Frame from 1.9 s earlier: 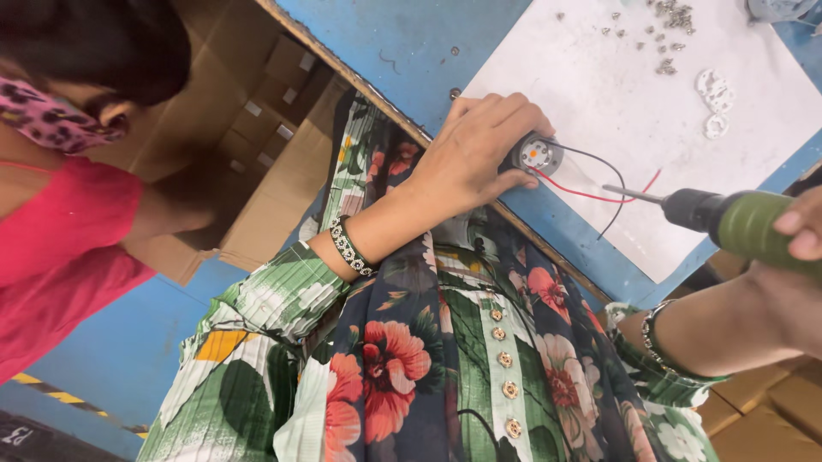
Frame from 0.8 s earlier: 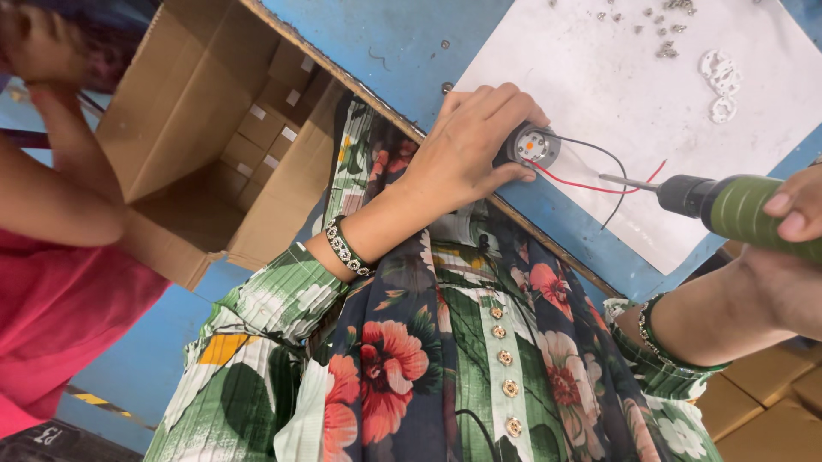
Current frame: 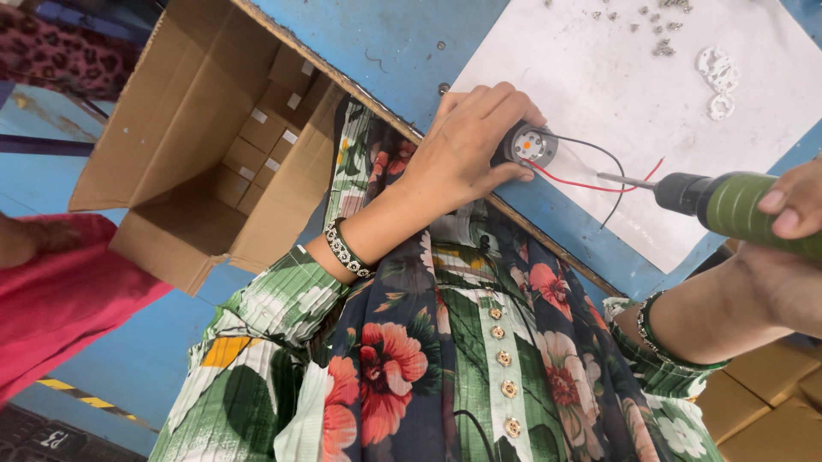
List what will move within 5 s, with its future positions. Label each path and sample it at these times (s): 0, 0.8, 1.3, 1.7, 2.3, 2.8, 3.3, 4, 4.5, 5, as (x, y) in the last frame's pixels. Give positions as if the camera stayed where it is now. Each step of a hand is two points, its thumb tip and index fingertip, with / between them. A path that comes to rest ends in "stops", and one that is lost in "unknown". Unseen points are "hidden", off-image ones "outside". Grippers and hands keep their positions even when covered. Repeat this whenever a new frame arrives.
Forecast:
green and black electric screwdriver: (738, 205) outside outside outside outside outside (769, 143) (605, 242) (599, 343) (628, 323)
round grey metal housing: (529, 146) (651, 151) (709, 132) (760, 154) (783, 85) (691, 110) (555, 92) (456, 208) (479, 301) (490, 274)
white LED module with red and black wires: (528, 146) (649, 151) (707, 132) (758, 154) (784, 85) (691, 110) (555, 92) (457, 207) (480, 301) (492, 275)
left hand: (528, 182)/(536, 122) (642, 191)/(670, 126) (696, 173)/(739, 100) (744, 192)/(796, 125) (765, 129)/outside (678, 155)/(720, 77) (555, 135)/(570, 59) (460, 236)/(463, 199) (482, 320)/(488, 292) (491, 298)/(497, 265)
right hand: outside/(795, 240) outside outside outside outside outside outside (712, 339)/(681, 290) (680, 419)/(659, 379) (720, 397)/(705, 367)

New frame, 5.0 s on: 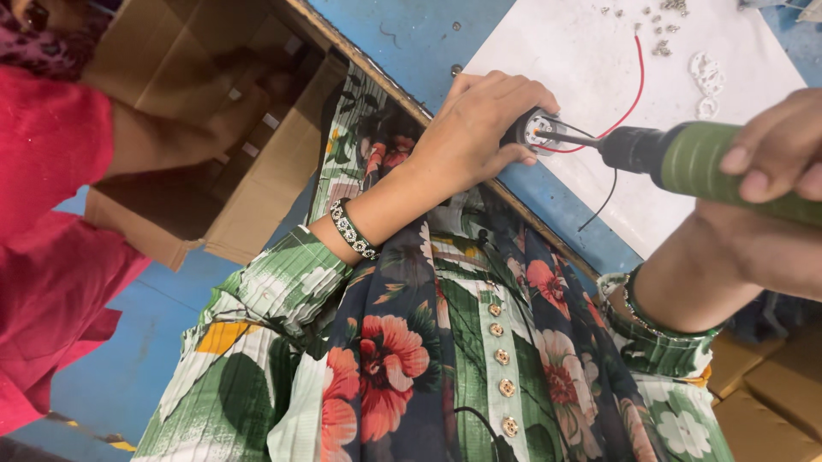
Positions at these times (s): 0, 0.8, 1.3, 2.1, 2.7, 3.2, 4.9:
green and black electric screwdriver: (704, 160) (635, 107) (646, 142) (635, 138) (565, 176) (513, 169) (675, 186)
round grey metal housing: (534, 131) (509, 111) (490, 116) (446, 117) (432, 127) (440, 128) (452, 129)
white LED module with red and black wires: (537, 131) (512, 109) (492, 117) (448, 118) (435, 127) (433, 128) (436, 149)
left hand: (531, 166)/(549, 107) (505, 144)/(523, 83) (487, 150)/(500, 92) (454, 145)/(461, 98) (451, 56)/(455, 29) (436, 163)/(446, 99) (441, 62)/(445, 51)
right hand: outside/(803, 188) outside/(728, 119) (797, 162)/(751, 148) (801, 202)/(737, 162) (755, 259)/(675, 179) (714, 299)/(632, 177) (796, 213)/(738, 158)

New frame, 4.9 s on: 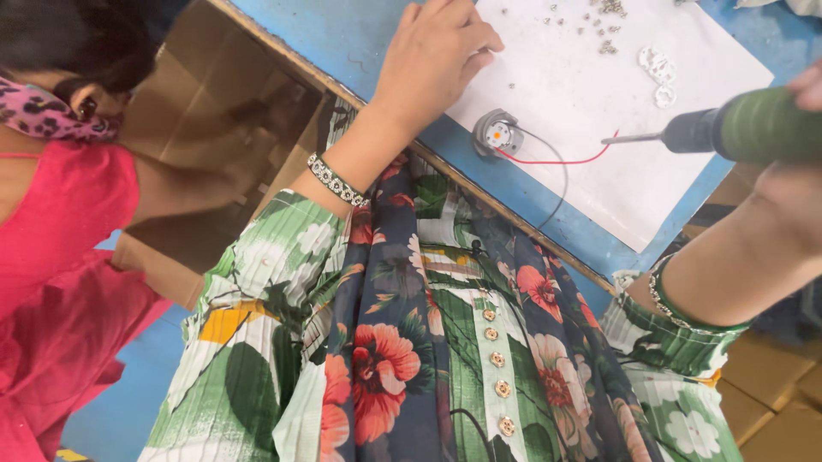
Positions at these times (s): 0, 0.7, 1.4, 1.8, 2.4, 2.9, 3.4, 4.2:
green and black electric screwdriver: (758, 126) (813, 37) (717, 36) stops
round grey metal housing: (496, 135) (496, 135) (504, 130) (506, 133) (514, 130) stops
white LED module with red and black wires: (498, 135) (510, 121) (503, 133) (503, 141) (505, 132) (517, 134) (528, 158) (514, 229)
left hand: (501, 53)/(506, 42) (507, 159)/(514, 116) (491, 120)/(495, 106) (496, 122)/(498, 112) (491, 116)/(491, 106) (502, 141)/(510, 124) (494, 161)/(505, 144) (502, 223)/(496, 207)
right hand: outside/(812, 103) (778, 97)/(755, 64) (494, 154)/(534, 108) (499, 161)/(519, 124) (513, 165)/(546, 131) (575, 151)/(543, 155) (540, 165)/(541, 168) (525, 228)/(537, 224)

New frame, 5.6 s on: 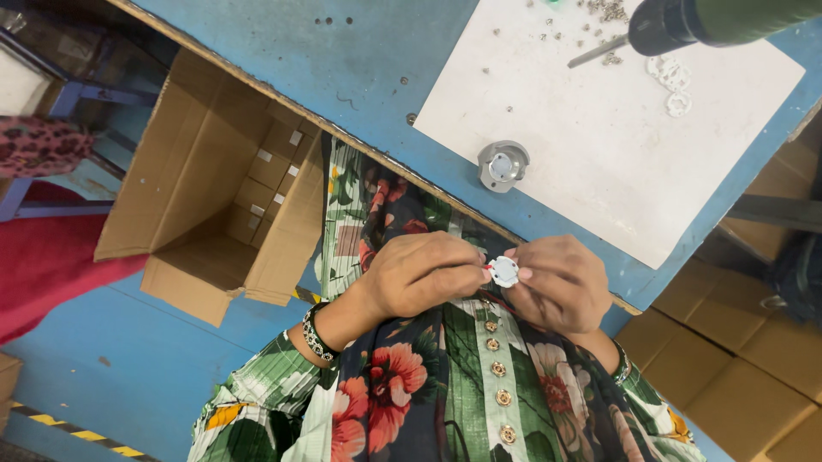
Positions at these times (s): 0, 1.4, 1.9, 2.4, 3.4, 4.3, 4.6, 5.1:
round grey metal housing: (502, 166) (502, 166) (502, 166) (502, 166) (496, 254) hidden hidden (477, 227)
white LED module with red and black wires: (503, 271) (509, 260) (492, 223) (488, 221) hidden hidden hidden hidden
left hand: (478, 282)/(481, 270) (488, 255)/(485, 242) (473, 228)/(472, 216) (468, 231)/(481, 222) (488, 224)/(490, 210) (473, 221)/(473, 212) (473, 217)/(472, 211) (459, 223)/(464, 214)
right hand: (503, 267)/(528, 267) (511, 254)/(532, 255) (500, 229)/(506, 226) (498, 230)/(498, 225) (489, 233)/(503, 235) (485, 233)/(495, 234) (482, 234)/(493, 234) (480, 237)/(487, 224)

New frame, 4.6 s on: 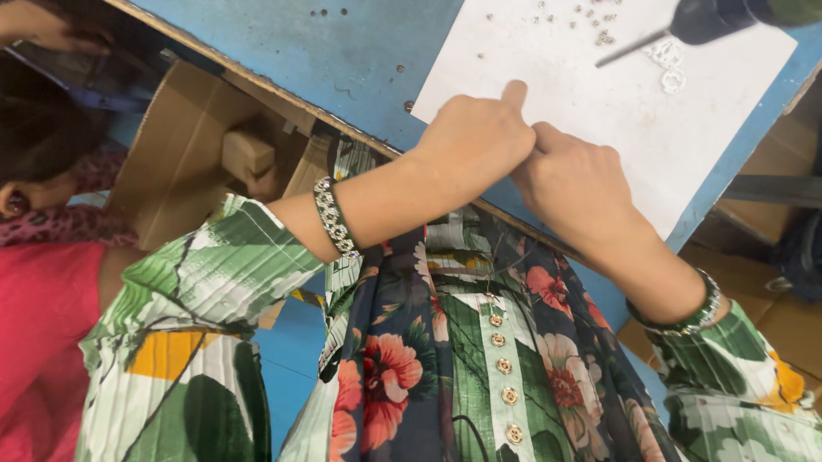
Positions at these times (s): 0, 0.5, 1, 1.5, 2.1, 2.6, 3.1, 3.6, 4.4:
green and black electric screwdriver: (745, 12) (745, 12) (745, 12) (745, 12) (745, 12) (745, 12) (745, 12) (745, 12) (675, 63)
round grey metal housing: hidden (514, 141) (489, 177) (489, 177) (477, 187) (480, 181) (475, 177) (469, 180) (468, 164)
white LED module with red and black wires: hidden hidden (485, 182) (487, 179) (476, 188) (483, 178) (476, 177) (472, 181) (472, 166)
left hand: (502, 144)/(500, 136) (484, 152)/(490, 140) (480, 182)/(484, 184) (467, 187)/(487, 177) (457, 201)/(468, 194) (455, 196)/(466, 185) (452, 189)/(463, 181) (447, 192)/(460, 185) (451, 183)/(475, 164)
right hand: (514, 166)/(529, 165) (511, 171)/(519, 153) (492, 200)/(498, 186) (472, 197)/(517, 149) (470, 209)/(500, 165) (470, 198)/(498, 152) (468, 199)/(495, 152) (460, 200)/(484, 156) (790, 158)/(759, 64)

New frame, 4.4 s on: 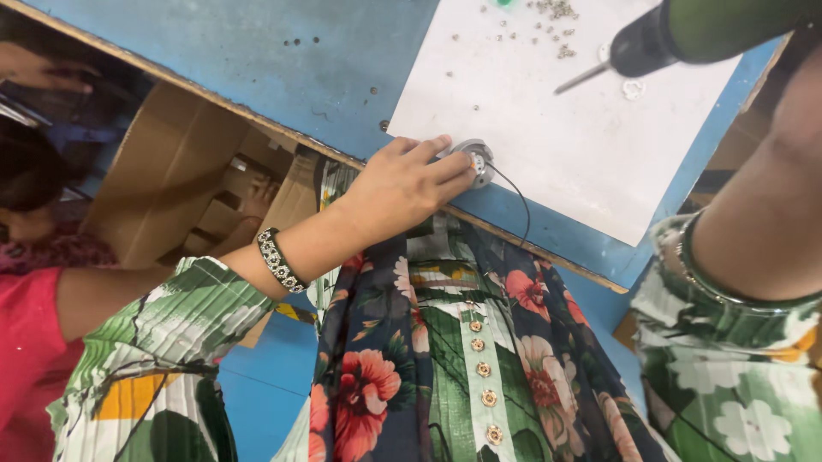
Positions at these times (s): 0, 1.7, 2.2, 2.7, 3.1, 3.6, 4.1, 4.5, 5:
green and black electric screwdriver: (719, 22) hidden outside outside outside outside hidden hidden hidden
round grey metal housing: (473, 163) (523, 100) (538, 95) (562, 85) (578, 84) (586, 64) (583, 54) (590, 51) (596, 47)
white LED module with red and black wires: (478, 164) (528, 101) (543, 96) (567, 88) (583, 85) (592, 67) (591, 56) (596, 52) (604, 47)
left hand: (456, 185)/(481, 162) (516, 112)/(535, 94) (510, 119)/(531, 104) (526, 117)/(551, 99) (538, 120)/(561, 101) (554, 107)/(585, 67) (557, 98)/(586, 51) (564, 95)/(588, 57) (577, 89)/(595, 57)

